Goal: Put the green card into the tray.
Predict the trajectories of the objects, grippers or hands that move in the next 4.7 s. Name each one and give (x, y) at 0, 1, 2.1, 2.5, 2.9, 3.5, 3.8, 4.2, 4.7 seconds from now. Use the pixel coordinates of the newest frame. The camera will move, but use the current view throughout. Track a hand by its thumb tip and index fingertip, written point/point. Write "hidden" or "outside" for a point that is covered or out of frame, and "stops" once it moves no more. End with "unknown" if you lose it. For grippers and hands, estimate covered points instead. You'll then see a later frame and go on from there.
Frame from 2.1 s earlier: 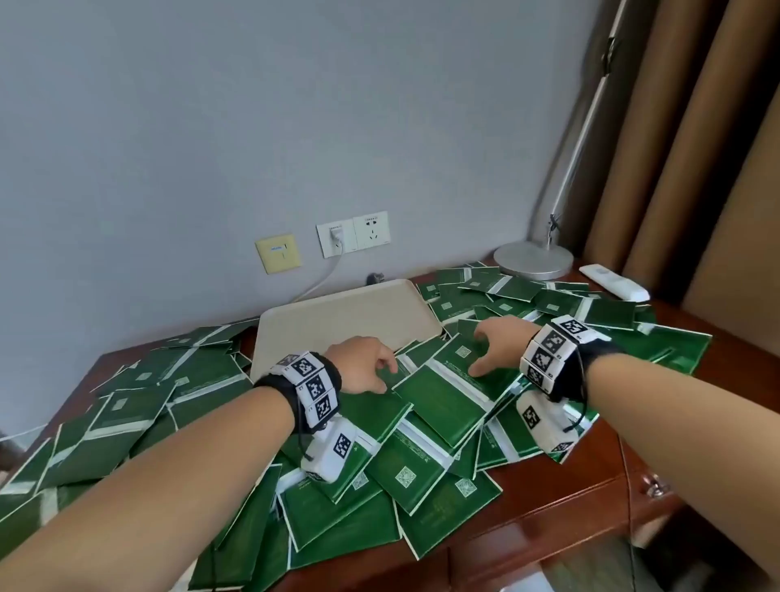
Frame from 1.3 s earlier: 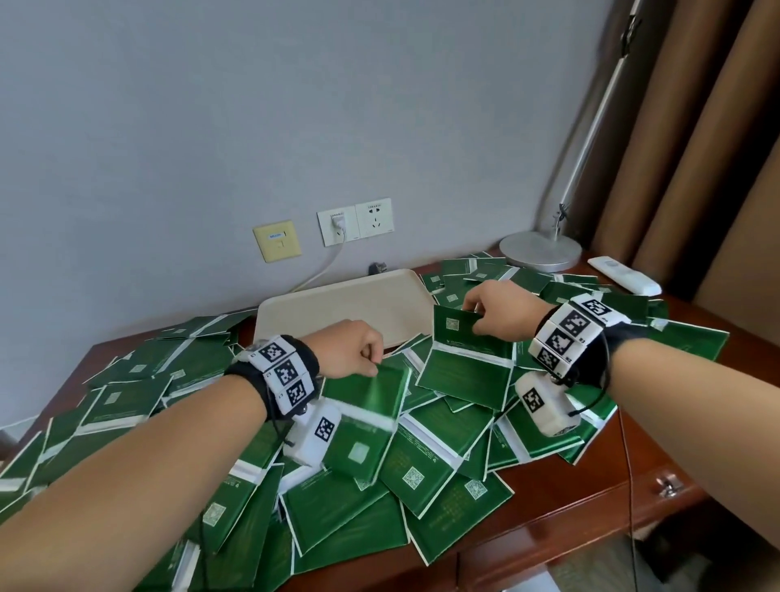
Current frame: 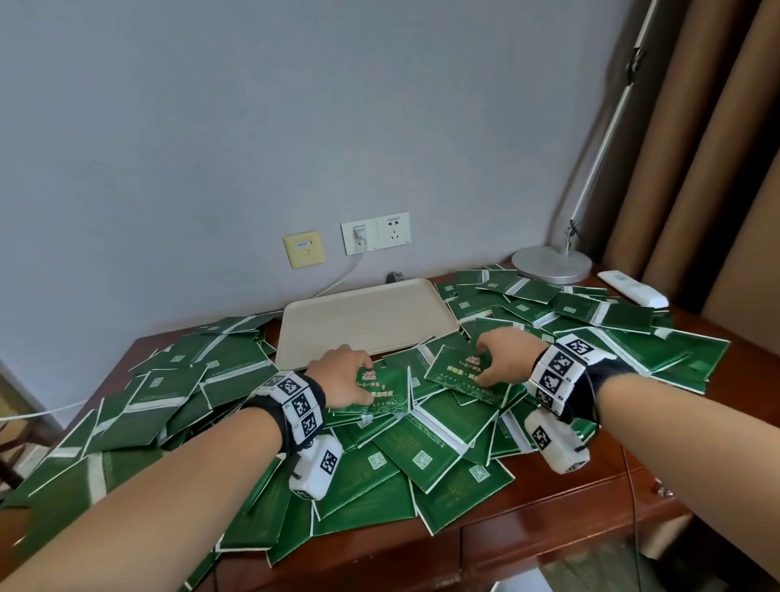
green card: (380, 391) (320, 334) (321, 308) (320, 303) (325, 296) (310, 303) stops
green card: (466, 369) (378, 304) (356, 301) (350, 296) (351, 293) (359, 294) stops
green card: (418, 364) (418, 364) (418, 364) (418, 364) (418, 364) (418, 364) (418, 364) (352, 388) (359, 386)
green card: hidden (434, 371) (434, 371) (434, 371) (434, 371) (434, 371) (434, 371) (419, 388) (429, 372)
left hand: (374, 400)/(372, 365) (301, 325)/(312, 320) (317, 327)/(330, 314) (319, 325)/(329, 308) (323, 318)/(330, 303) (352, 325)/(354, 310) (364, 373)/(365, 353) (340, 391)/(342, 366) (341, 390)/(337, 366)
right hand: (475, 380)/(477, 347) (385, 286)/(373, 292) (371, 312)/(362, 303) (365, 310)/(354, 301) (368, 300)/(357, 288) (411, 313)/(404, 294) (416, 362)/(404, 337) (380, 388)/(384, 363) (408, 342)/(395, 350)

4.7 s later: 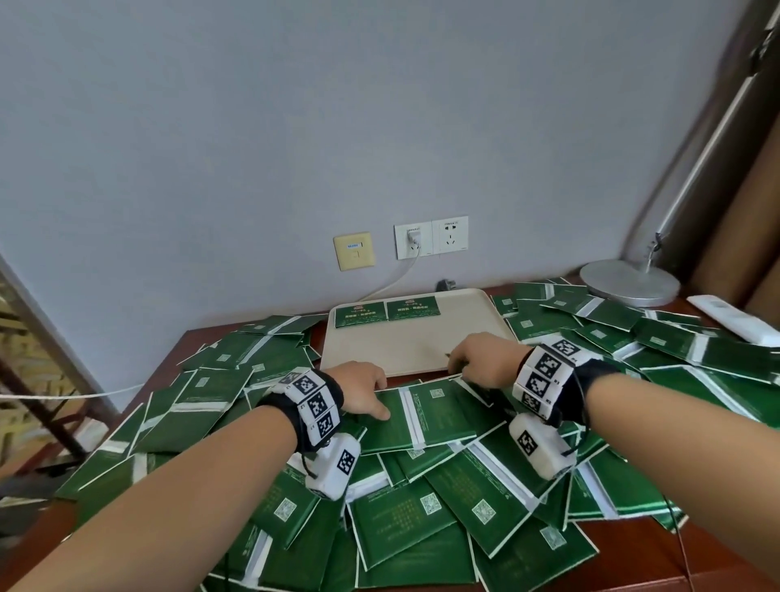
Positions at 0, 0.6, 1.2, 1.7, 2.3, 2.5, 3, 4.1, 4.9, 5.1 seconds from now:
green card: (414, 416) (416, 417) (396, 396) (398, 403) (405, 408) (405, 407) (406, 389) (412, 301) stops
green card: (485, 398) (489, 384) (476, 357) (474, 369) (471, 404) (467, 404) (475, 381) (472, 298) (453, 300) (454, 299)
left hand: (390, 413)/(385, 384) (386, 413)/(375, 382) (388, 381)/(396, 353) (398, 362)/(403, 339) (411, 408)/(391, 383) (412, 414)/(391, 380) (395, 388)/(403, 350) (385, 295)/(399, 286) (426, 316)/(430, 307) (423, 321)/(426, 312)
right hand: (468, 367)/(451, 372) (484, 341)/(474, 335) (491, 325)/(495, 328) (486, 334)/(482, 334) (471, 389)/(482, 377) (473, 405)/(488, 388) (486, 374)/(481, 355) (481, 286)/(479, 276) (454, 305)/(457, 304) (452, 309)/(456, 307)

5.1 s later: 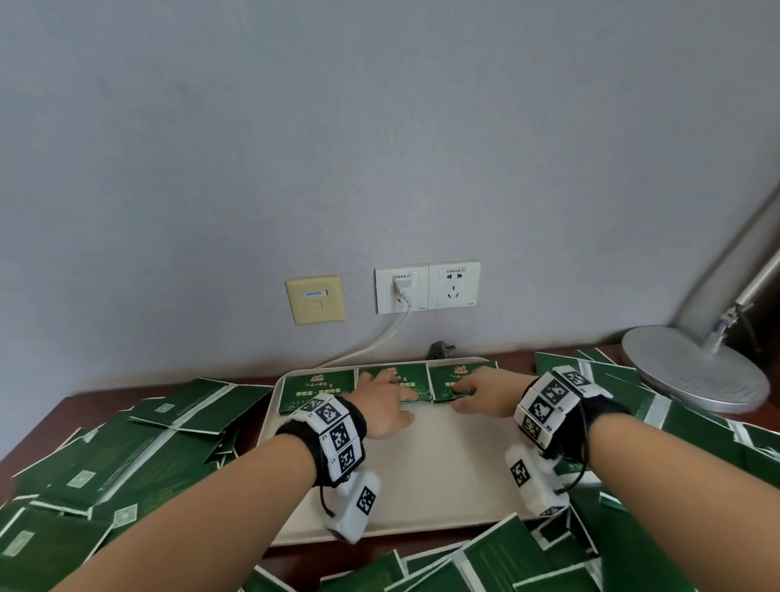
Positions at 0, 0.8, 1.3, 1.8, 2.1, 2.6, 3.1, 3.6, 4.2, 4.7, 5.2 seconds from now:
green card: hidden outside outside outside outside outside outside outside outside outside (316, 548)
green card: hidden hidden hidden outside outside outside outside outside outside outside (530, 500)
left hand: (409, 415)/(414, 394) (410, 428)/(414, 395) outside/(430, 527) outside outside outside outside/(453, 573) outside outside outside (268, 513)/(313, 505)
right hand: (452, 401)/(457, 391) (476, 413)/(473, 382) (534, 589)/(516, 513) outside/(609, 563) outside/(596, 555) (666, 584)/(600, 555) (644, 545)/(632, 533) outside outside/(573, 582) outside (539, 461)/(509, 441)

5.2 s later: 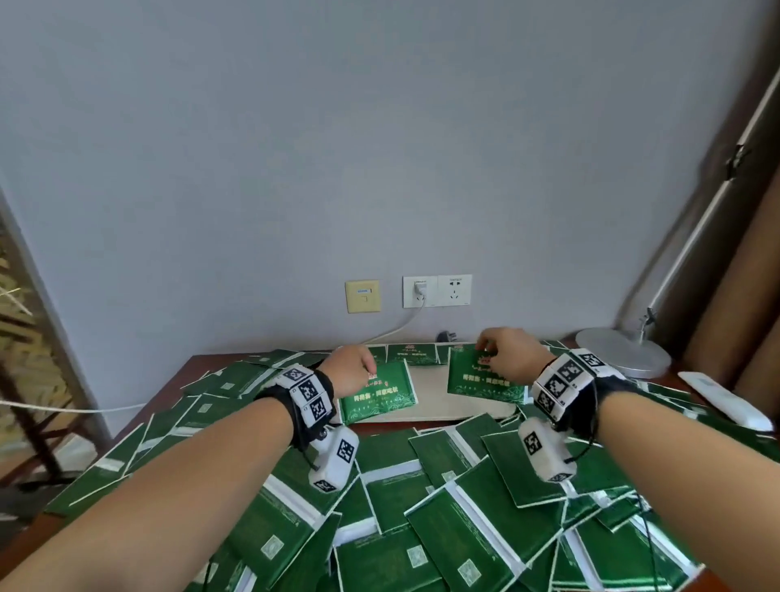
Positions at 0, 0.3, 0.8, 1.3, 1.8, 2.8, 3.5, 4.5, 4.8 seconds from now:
green card: (378, 391) (354, 365) (361, 352) (368, 353) (374, 354) (379, 352) (361, 354) stops
green card: (485, 373) (470, 361) (474, 356) (469, 360) (457, 360) (456, 351) (464, 352) stops
green card: hidden hidden hidden hidden hidden hidden hidden (527, 422) (556, 438)
left hand: (356, 371)/(376, 373) (336, 349)/(353, 354) (344, 340)/(355, 345) (352, 346)/(363, 346) (368, 361)/(377, 352) (377, 355)/(384, 344) (425, 402)/(432, 388) (466, 470)/(470, 451) (485, 481)/(487, 448)
right hand: (492, 358)/(477, 351) (474, 340)/(464, 338) (478, 334)/(465, 336) (472, 339)/(460, 339) (461, 360)/(453, 349) (463, 349)/(454, 336) (505, 407)/(490, 377) (535, 436)/(516, 408) (572, 421)/(534, 399)

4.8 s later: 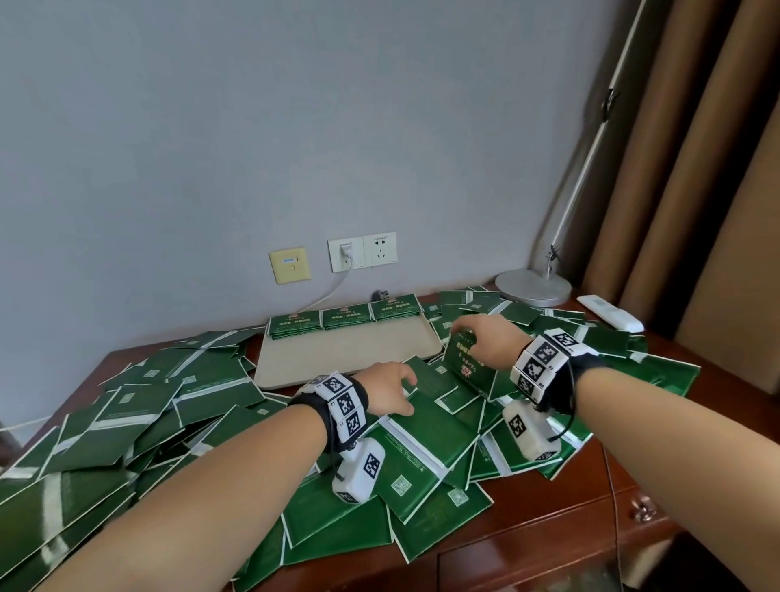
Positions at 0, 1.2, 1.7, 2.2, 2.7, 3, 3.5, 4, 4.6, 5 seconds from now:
green card: (417, 454) (349, 413) (356, 416) (360, 425) (350, 395) (335, 351) (344, 340) (351, 339) (362, 333) (363, 329)
green card: (469, 361) (434, 376) (437, 391) (436, 398) (431, 363) (422, 330) (407, 324) (401, 331) (391, 329) (390, 325)
left hand: (412, 409)/(414, 383) (322, 390)/(326, 380) (346, 406)/(350, 394) (355, 427)/(354, 395) (331, 390)/(344, 375) (313, 347)/(330, 334) (324, 332)/(339, 326) (340, 332)/(349, 324) (354, 345)/(364, 333) (355, 345)/(363, 330)
right hand: (480, 344)/(449, 332) (437, 343)/(429, 340) (437, 386)/(436, 366) (447, 402)/(441, 368) (447, 355)/(437, 346) (443, 311)/(422, 308) (422, 302)/(402, 307) (407, 313)/(393, 309) (402, 335)/(392, 328) (401, 333)/(393, 321)

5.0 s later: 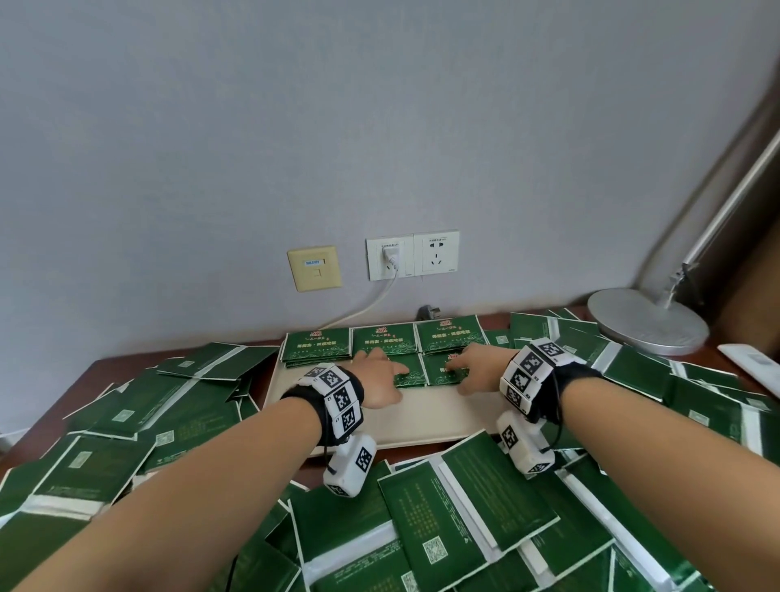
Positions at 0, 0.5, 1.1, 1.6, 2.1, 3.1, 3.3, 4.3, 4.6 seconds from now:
green card: (407, 370) (383, 378) stops
green card: (353, 539) (353, 539) (353, 539) (353, 539) (376, 537) (369, 537) (376, 524) (319, 462) (278, 414)
green card: (466, 507) (466, 507) (466, 507) (483, 488) (503, 538) (508, 508) (510, 513) (474, 446) (450, 414)
left hand: (395, 395)/(406, 368) (394, 395)/(395, 371) (370, 500)/(374, 458) (339, 524)/(346, 474) (354, 523)/(355, 471) (392, 501)/(386, 502) (371, 536)/(354, 511) (301, 462)/(307, 415) (249, 409)/(256, 385)
right hand: (461, 385)/(448, 359) (466, 389)/(455, 360) (486, 506)/(494, 469) (512, 504)/(495, 418) (479, 514)/(480, 480) (519, 508)/(521, 467) (536, 513)/(517, 466) (499, 435)/(477, 412) (472, 402)/(454, 377)

